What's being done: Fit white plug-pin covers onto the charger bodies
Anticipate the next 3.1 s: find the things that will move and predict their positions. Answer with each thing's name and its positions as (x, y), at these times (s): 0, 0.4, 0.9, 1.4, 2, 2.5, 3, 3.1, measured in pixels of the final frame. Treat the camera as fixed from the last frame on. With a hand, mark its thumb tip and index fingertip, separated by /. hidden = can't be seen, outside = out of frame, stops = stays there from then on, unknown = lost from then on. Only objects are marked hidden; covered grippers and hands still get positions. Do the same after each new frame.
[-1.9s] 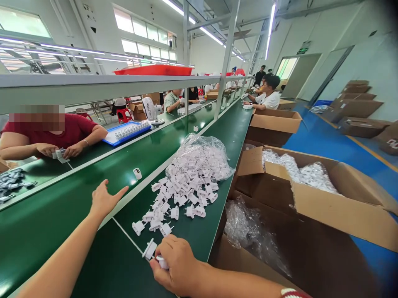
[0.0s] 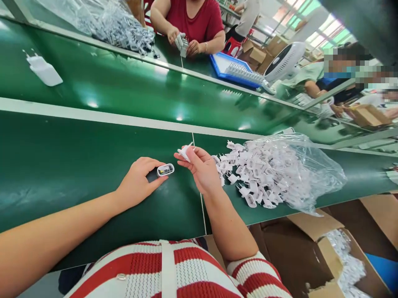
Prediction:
white charger body: (164, 171) (158, 172) (153, 169) (245, 176) (158, 172) (138, 173) (129, 172) (128, 171)
white plug-pin cover: (185, 152) (179, 155) (171, 160) (155, 169) (174, 163) (160, 169) (156, 170) (156, 170)
left hand: (166, 175)/(166, 167) (166, 176)/(167, 168) (168, 179)/(163, 155) (155, 185)/(162, 165) (165, 175)/(164, 169) stops
right hand: (187, 148)/(183, 149) (183, 154)/(182, 151) (174, 159)/(175, 155) (159, 174)/(162, 168) (177, 162)/(175, 159) (168, 166)/(162, 167) stops

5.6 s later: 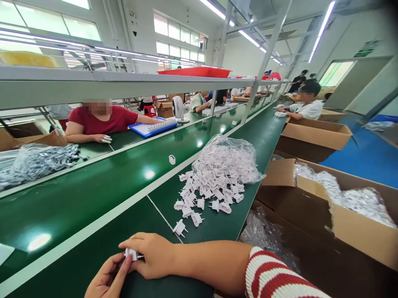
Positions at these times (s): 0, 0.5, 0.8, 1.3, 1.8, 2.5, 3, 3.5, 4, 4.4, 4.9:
white charger body: (172, 160) (172, 160) (172, 160) (172, 160) (172, 160) (172, 160) (172, 160) (172, 160) (114, 239) (126, 267) (132, 264)
white plug-pin cover: (131, 254) (132, 255) (131, 255) (130, 256) (129, 258) (124, 254) (131, 235) (137, 236) (131, 231) (127, 248) (120, 266)
right hand: (125, 270)/(117, 247) (124, 276)/(117, 248) (125, 275)/(117, 249) (127, 274)/(119, 247) (125, 270)/(124, 252) (124, 254)/(122, 258) (133, 226)/(125, 246) (132, 234)/(134, 238) (134, 232)/(135, 223) (127, 255)/(128, 235) (129, 258)/(113, 260)

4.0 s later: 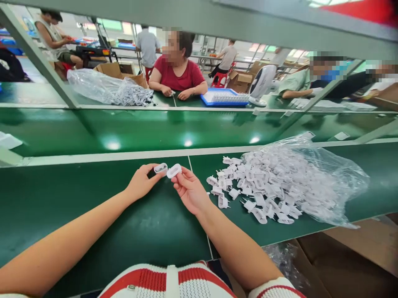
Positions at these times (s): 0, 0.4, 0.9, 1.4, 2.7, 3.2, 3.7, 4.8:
white charger body: (160, 169) (167, 191) (171, 193) (170, 193) (166, 187) (171, 200) (175, 203) (171, 197)
white plug-pin cover: (174, 171) (167, 180) (159, 188) (156, 191) (150, 180) (149, 193) (151, 208) (149, 191)
left hand: (165, 172)/(163, 167) (162, 199)/(161, 188) (162, 198)/(162, 189) (161, 197)/(163, 189) (154, 192)/(160, 183) (141, 200)/(155, 193) (145, 211)/(155, 191) (142, 197)/(155, 189)
right hand: (177, 174)/(178, 168) (165, 185)/(171, 173) (165, 188)/(157, 181) (162, 190)/(154, 188) (154, 197)/(155, 178) (153, 204)/(153, 192) (158, 202)/(156, 192) (153, 200)/(153, 189)

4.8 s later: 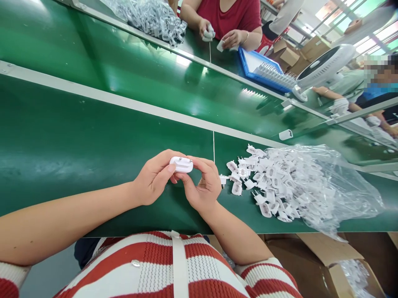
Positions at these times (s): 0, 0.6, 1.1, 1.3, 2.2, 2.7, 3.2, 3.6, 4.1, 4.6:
white charger body: (182, 166) (179, 170) (180, 177) (180, 177) (180, 174) (179, 176) (171, 163) (171, 160) (166, 154) (155, 93)
white plug-pin cover: (182, 161) (183, 166) (181, 187) (181, 189) (185, 187) (186, 186) (175, 158) (176, 151) (169, 148) (153, 85)
left hand: (174, 166)/(188, 161) (166, 161)/(182, 165) (171, 180)/(191, 165) (171, 183)/(190, 164) (174, 184)/(191, 170) (186, 211)/(188, 169) (177, 169)/(185, 154) (176, 165)/(178, 153) (178, 162)/(176, 153) (169, 98)/(161, 83)
right hand: (181, 172)/(190, 161) (176, 177)/(188, 165) (188, 174)/(190, 173) (188, 174)/(189, 175) (184, 176)/(189, 172) (185, 177)/(187, 173) (184, 170)/(191, 157) (181, 170)/(185, 154) (176, 168)/(184, 146) (252, 180)/(244, 170)

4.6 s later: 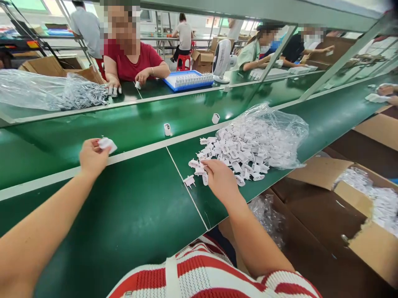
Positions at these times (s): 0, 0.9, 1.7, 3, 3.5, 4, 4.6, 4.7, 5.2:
white charger body: (109, 147) (71, 148) stops
white plug-pin cover: (103, 142) (62, 143) (62, 143) (62, 143) (62, 143) (62, 143) hidden hidden hidden
white charger body: (167, 129) (153, 132) (145, 189) (154, 191) (155, 187) (135, 166) (85, 140) (82, 150) (82, 150)
white plug-pin cover: (202, 168) (196, 175) (162, 178) (162, 185) (159, 182) (135, 161) (84, 147) (75, 145) (75, 145)
white charger body: (216, 118) (216, 118) (216, 118) (216, 118) (216, 118) (216, 118) (216, 118) (216, 118) (147, 159)
white plug-pin cover: hidden hidden (193, 180) (193, 180) (193, 180) (194, 180) (193, 178) (188, 178) (172, 175)
left hand: (112, 147)/(101, 141) (157, 137)/(154, 134) (151, 193)/(149, 186) (151, 192)/(151, 187) (150, 192)/(150, 188) (136, 175)/(134, 171) (121, 139)/(97, 134) (145, 144)/(122, 132) (149, 163)/(148, 158)
right hand: (204, 168)/(196, 163) (199, 157)/(182, 169) (147, 182)/(137, 181) (146, 184)/(139, 188) (145, 185)/(144, 189) (191, 186)/(191, 172) (190, 183)/(188, 170) (187, 184)/(187, 171) (172, 180)/(170, 171)

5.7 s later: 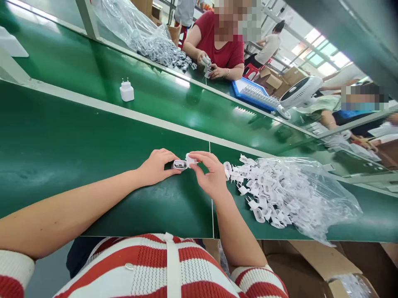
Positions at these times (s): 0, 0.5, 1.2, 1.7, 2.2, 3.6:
white charger body: (180, 165) (176, 165) (171, 165) (171, 166) (186, 167) (190, 165)
white plug-pin cover: (191, 160) (181, 163) (178, 165) (177, 165) (185, 158) (187, 163)
left hand: (181, 172)/(180, 164) (181, 173)/(181, 169) (180, 173)/(179, 170) (180, 173)/(182, 166) (183, 167)/(184, 169) (183, 174)/(185, 175)
right hand: (193, 163)/(188, 157) (186, 164)/(183, 156) (184, 166)/(177, 162) (183, 167)/(177, 157) (175, 181)/(189, 160) (176, 183)/(192, 167)

